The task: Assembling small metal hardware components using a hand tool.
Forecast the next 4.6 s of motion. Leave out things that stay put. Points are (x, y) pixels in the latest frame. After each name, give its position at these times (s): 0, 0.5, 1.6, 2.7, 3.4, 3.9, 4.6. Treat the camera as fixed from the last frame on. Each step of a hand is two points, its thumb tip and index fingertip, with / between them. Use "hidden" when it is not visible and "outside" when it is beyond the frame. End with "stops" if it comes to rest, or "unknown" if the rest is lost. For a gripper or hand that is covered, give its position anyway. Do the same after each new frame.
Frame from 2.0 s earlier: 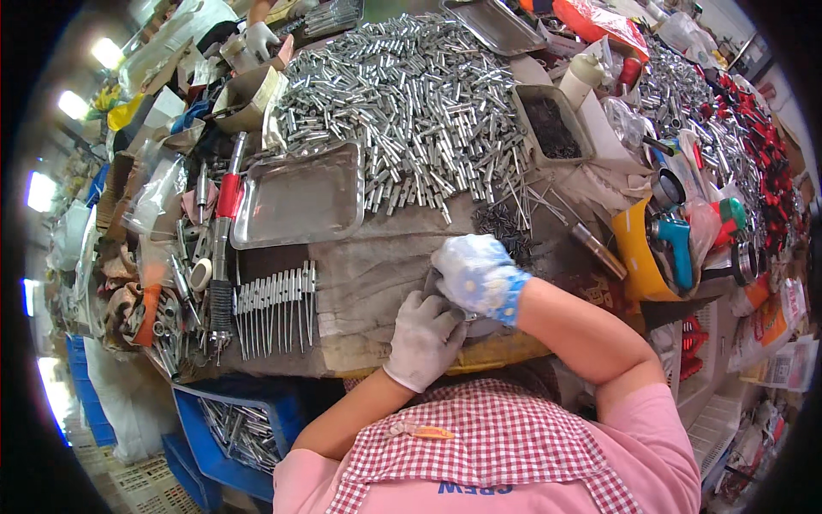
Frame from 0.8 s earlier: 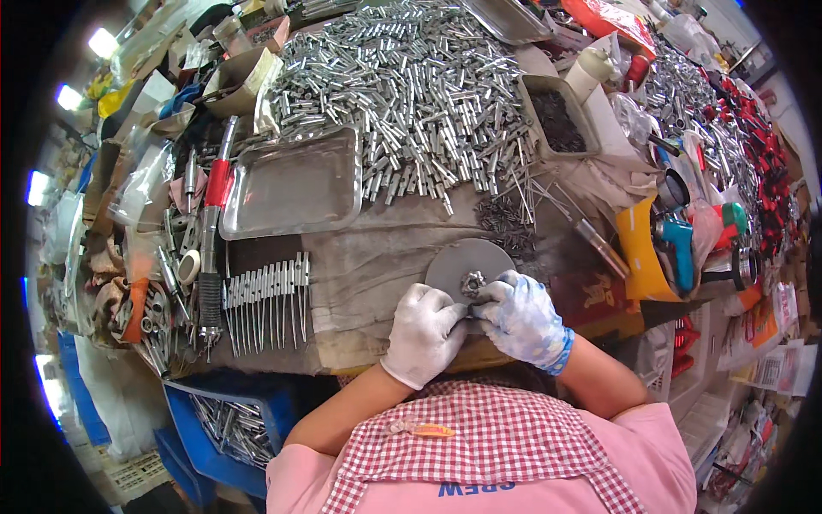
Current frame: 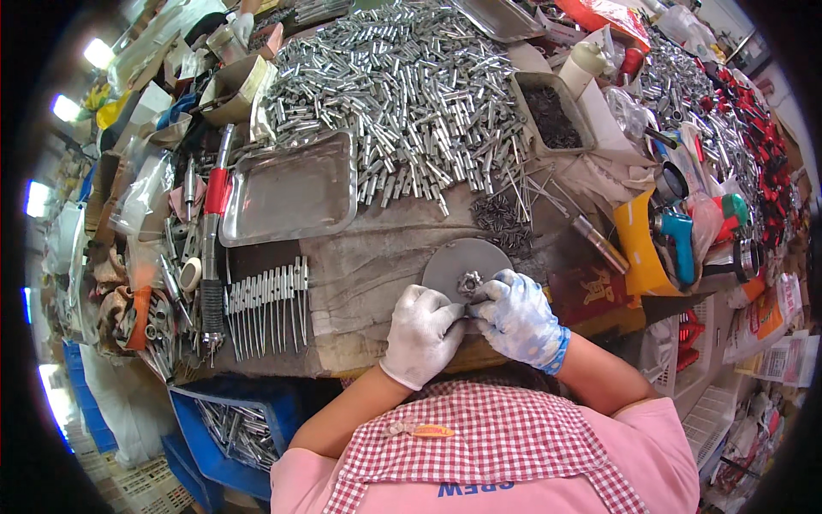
metal cylinder with thin rod attached: (466, 310) (469, 311) (417, 304) (313, 289) stops
silver metal cylinder: hidden hidden hidden (429, 164) (469, 300) (475, 318) (463, 310)
thin steel rod: hidden hidden hidden hidden (501, 298) (503, 315) (500, 299)
left hand: (460, 325)/(462, 313) (458, 320)/(460, 311) (422, 297)/(415, 292) (440, 197)/(426, 181) (457, 307)/(463, 295) (468, 328)/(471, 313) (460, 320)/(462, 311)
right hand: (475, 321)/(477, 311) (485, 336)/(482, 320) (452, 321)/(455, 309) (563, 190)/(565, 181) (518, 303)/(515, 290) (520, 319)/(517, 305) (534, 279)/(534, 259)

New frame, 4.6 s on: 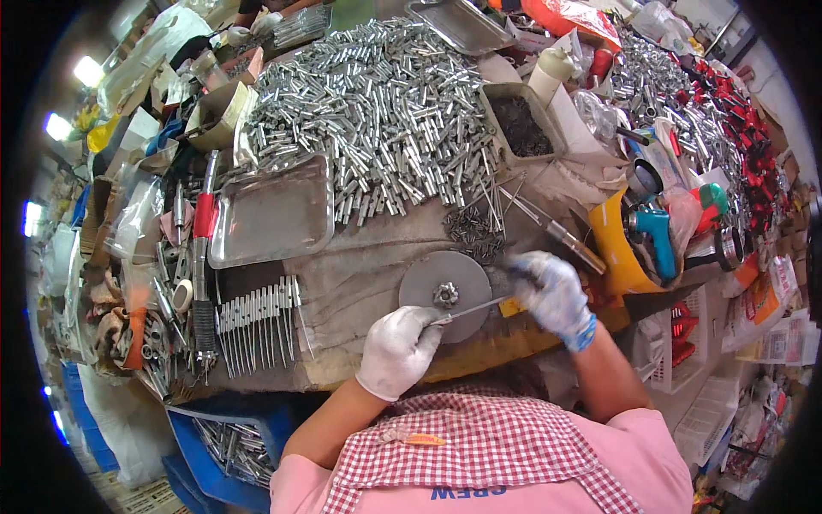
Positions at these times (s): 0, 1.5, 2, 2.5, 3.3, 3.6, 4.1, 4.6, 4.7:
silver metal cylinder: (441, 320) (441, 322) (442, 320) (450, 331) (301, 286) stops
thin steel rod: (477, 307) (450, 320) (451, 319) (472, 322) hidden hidden (306, 328) stops
silver metal cylinder: hidden hidden hidden hidden hidden hidden (356, 191) (451, 319) (452, 323)
thin steel rod: hidden hidden hidden hidden hidden hidden (505, 267) (476, 314) (477, 319)
left hand: (438, 329)/(439, 321) (444, 332)/(445, 318) (440, 328)/(446, 317) (454, 329)/(454, 319) (306, 296)/(295, 283) (317, 280)/(301, 280) (368, 219)/(364, 207) (440, 328)/(444, 315) (441, 331)/(444, 319)
right hand: (511, 286)/(509, 267) (461, 329)/(465, 320) (468, 342)/(463, 326) (477, 345)/(477, 279) (544, 198)/(546, 194) (552, 197)/(549, 187) (521, 277)/(517, 263) (492, 317)/(485, 307) (493, 322)/(486, 311)

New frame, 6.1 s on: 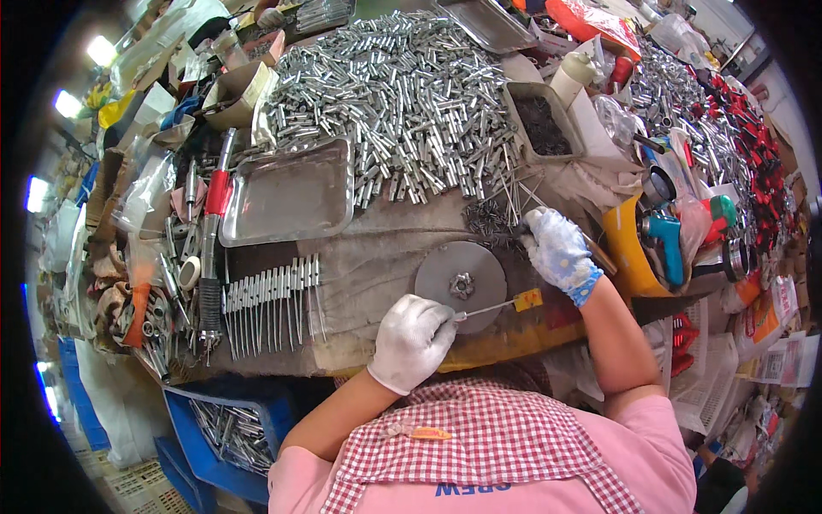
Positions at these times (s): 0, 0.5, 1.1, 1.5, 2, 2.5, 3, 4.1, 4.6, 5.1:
silver metal cylinder: (456, 317) (462, 314) (455, 312) (456, 309) (458, 310) hidden hidden (317, 264) hidden hidden
thin steel rod: (489, 308) (492, 306) (467, 310) (467, 309) hidden hidden hidden hidden hidden hidden
left hand: (450, 324)/(449, 319) (455, 319)/(456, 313) (453, 325)/(457, 311) (453, 322)/(457, 310) (448, 325)/(452, 314) (450, 321)/(454, 302) (459, 321)/(450, 312) (320, 274)/(307, 274) (361, 203)/(360, 176) (377, 188)/(378, 178)
right hand: (526, 237)/(529, 229) (533, 249)/(521, 230) (473, 326)/(468, 314) (470, 320)/(469, 309) (472, 333)/(469, 316) (480, 314)/(489, 279) (452, 318)/(449, 305) (491, 309)/(485, 293) (501, 246)/(511, 209) (476, 216)/(482, 212)

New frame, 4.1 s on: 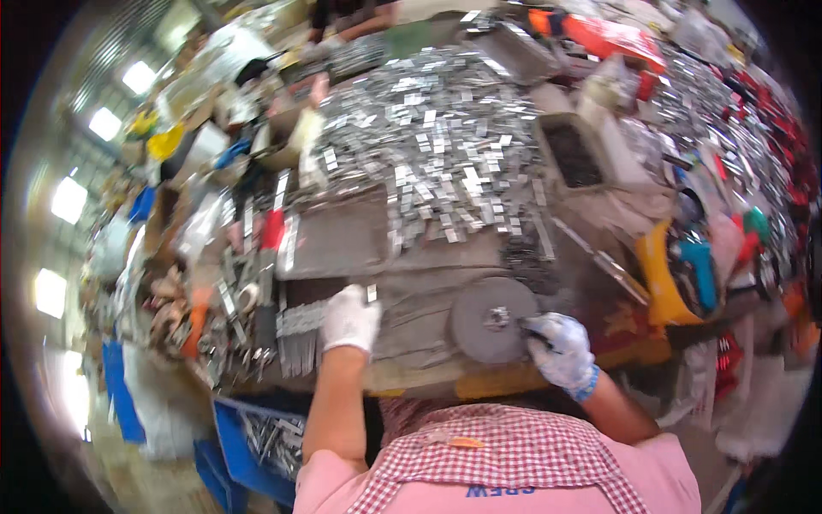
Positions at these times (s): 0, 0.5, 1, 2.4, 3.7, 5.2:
silver metal cylinder: hidden hidden hidden (482, 319) (506, 358) (502, 342)
thin steel rod: hidden hidden hidden (560, 220) (528, 356) (511, 340)
left hand: (374, 302)/(363, 302) (413, 238)/(411, 214) (429, 223)/(430, 214) (474, 333)/(484, 324) (497, 365)/(503, 349) (501, 357)/(504, 341)
right hand: (531, 339)/(526, 324) (542, 279)/(552, 243) (523, 249)/(528, 244) (573, 221)/(577, 223) (543, 361)/(534, 351) (516, 355)/(513, 344)

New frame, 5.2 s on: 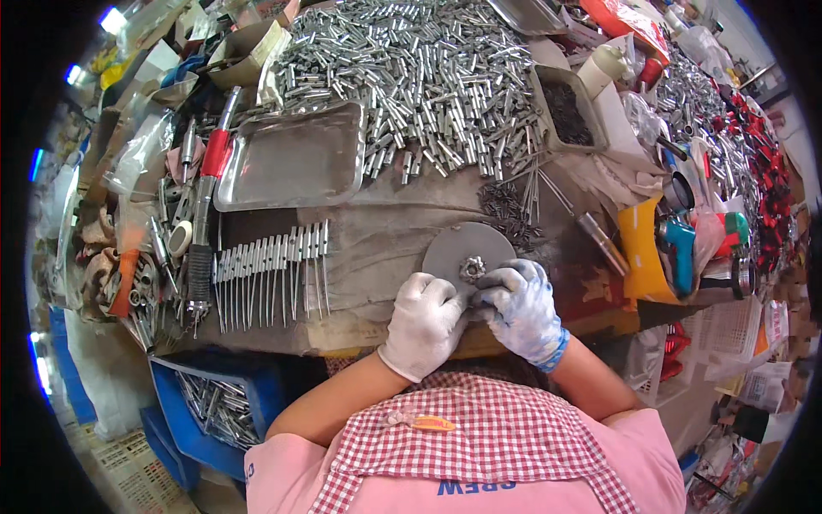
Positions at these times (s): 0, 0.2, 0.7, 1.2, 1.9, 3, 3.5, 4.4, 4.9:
silver metal cylinder: (466, 298) (463, 301) (463, 304) (474, 303) (407, 296) hidden hidden (336, 231) (336, 231)
thin steel rod: (477, 297) (474, 300) (473, 303) (484, 305) (450, 306) hidden hidden (329, 280) (329, 280)
silver metal cylinder: hidden hidden hidden hidden hidden hidden (387, 140) (476, 307) (467, 302)
thin steel rod: hidden hidden hidden hidden (559, 191) (567, 187) (524, 287) (511, 309) (506, 298)
left hand: (465, 315)/(470, 297) (462, 317)/(467, 298) (459, 316)/(467, 298) (470, 314)/(474, 291) (441, 307)/(430, 282) (414, 189)/(388, 168) (398, 163)/(394, 160) (463, 317)/(469, 303) (462, 310)/(463, 302)
right hand: (480, 313)/(479, 301) (483, 313)/(475, 299) (482, 310)/(480, 291) (490, 317)/(483, 304) (452, 319)/(446, 303) (584, 205)/(586, 203) (522, 291)/(530, 279) (512, 318)/(511, 304) (517, 295)/(520, 271)

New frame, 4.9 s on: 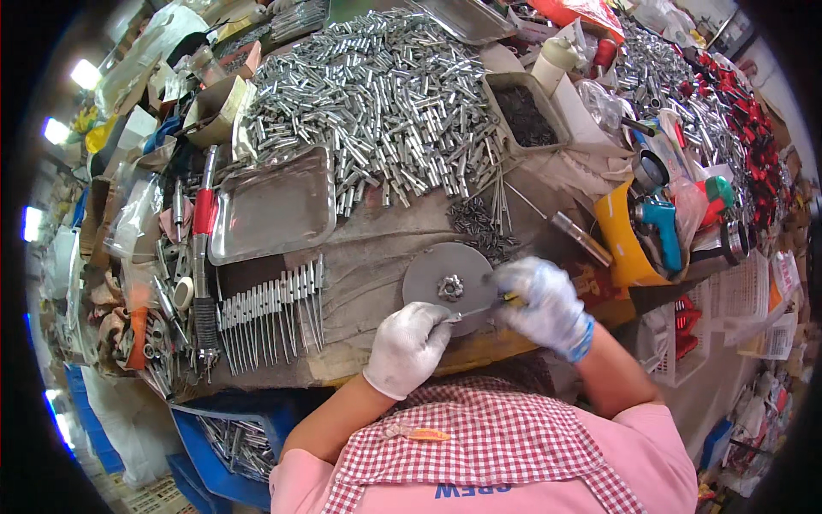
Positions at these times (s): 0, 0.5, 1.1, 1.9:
thin steel rod: (478, 311) (475, 304) (478, 309) (454, 311)
right hand: (501, 304)/(499, 281) (514, 238)/(514, 228) (520, 252)/(523, 243) (466, 328)/(465, 317)

